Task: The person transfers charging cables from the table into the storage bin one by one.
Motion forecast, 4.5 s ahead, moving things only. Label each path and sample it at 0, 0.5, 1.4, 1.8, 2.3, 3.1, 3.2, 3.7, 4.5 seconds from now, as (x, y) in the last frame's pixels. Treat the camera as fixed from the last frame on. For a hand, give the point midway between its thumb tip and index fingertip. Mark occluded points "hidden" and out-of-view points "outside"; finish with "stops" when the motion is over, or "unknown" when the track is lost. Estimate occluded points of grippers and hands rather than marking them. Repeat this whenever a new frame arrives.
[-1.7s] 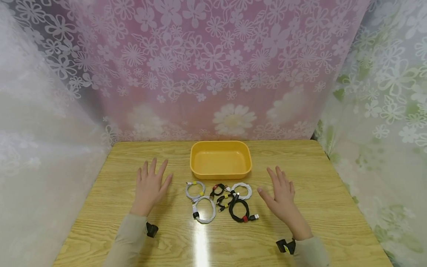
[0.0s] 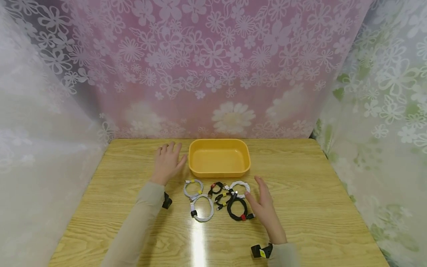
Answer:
small white coiled cable with black strap: (240, 190) (240, 190) (240, 190) (240, 190) (239, 189) (243, 186) (243, 186) (245, 185) (244, 181)

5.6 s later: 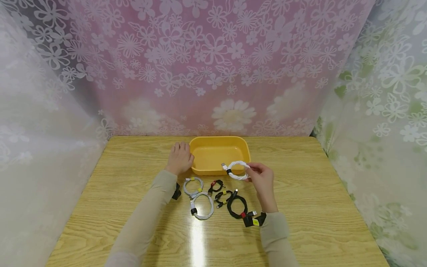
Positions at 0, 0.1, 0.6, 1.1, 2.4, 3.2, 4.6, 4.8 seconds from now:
small white coiled cable with black strap: (238, 171) (237, 170) (232, 166) (227, 162) (214, 153) (209, 153) stops
right hand: (250, 166) (249, 165) (244, 162) (239, 158) (225, 149) (219, 149) stops

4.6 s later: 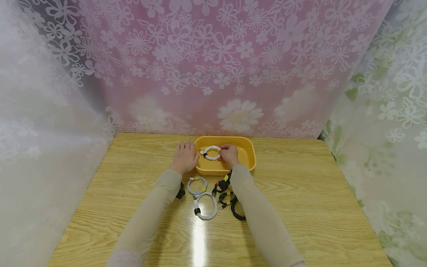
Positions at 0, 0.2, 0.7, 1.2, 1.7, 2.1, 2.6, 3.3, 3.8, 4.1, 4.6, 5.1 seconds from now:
right hand: (223, 149) (223, 149) (223, 149) (224, 150) (225, 150) (225, 148) (226, 145) (226, 149) (227, 154) (227, 160) (223, 176) (218, 191)

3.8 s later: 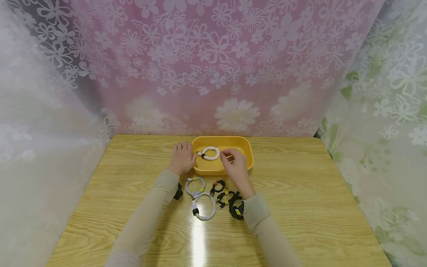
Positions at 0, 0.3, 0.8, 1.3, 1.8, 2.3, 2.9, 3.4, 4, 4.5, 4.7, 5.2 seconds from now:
right hand: (225, 154) (224, 160) (220, 176) (216, 191) (215, 197) (215, 197) (212, 195) (213, 198) (213, 198) (213, 197) (215, 196) (218, 192)

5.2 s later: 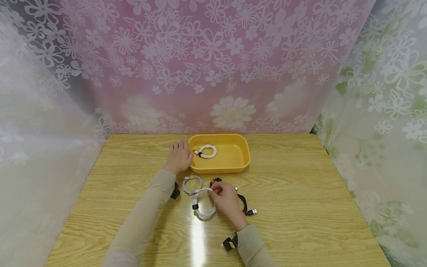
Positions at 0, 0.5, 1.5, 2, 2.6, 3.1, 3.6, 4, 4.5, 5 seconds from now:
large white coiled cable with black strap: (204, 203) (209, 195) (218, 174) (219, 166) (221, 158) (221, 156) (221, 159) (218, 160) (212, 160) (207, 161)
right hand: (215, 191) (219, 184) (228, 164) (230, 156) (231, 149) (232, 148) (230, 152) (226, 152) (218, 151) (213, 153)

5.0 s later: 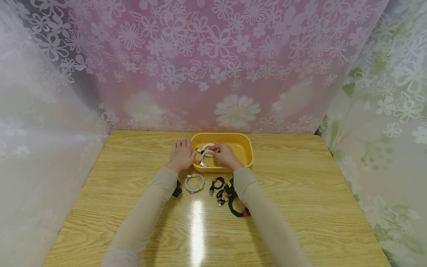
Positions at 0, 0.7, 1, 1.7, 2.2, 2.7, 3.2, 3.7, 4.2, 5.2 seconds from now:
right hand: (216, 152) (215, 152) (218, 150) (219, 151) (216, 160) (209, 174) (207, 179) stops

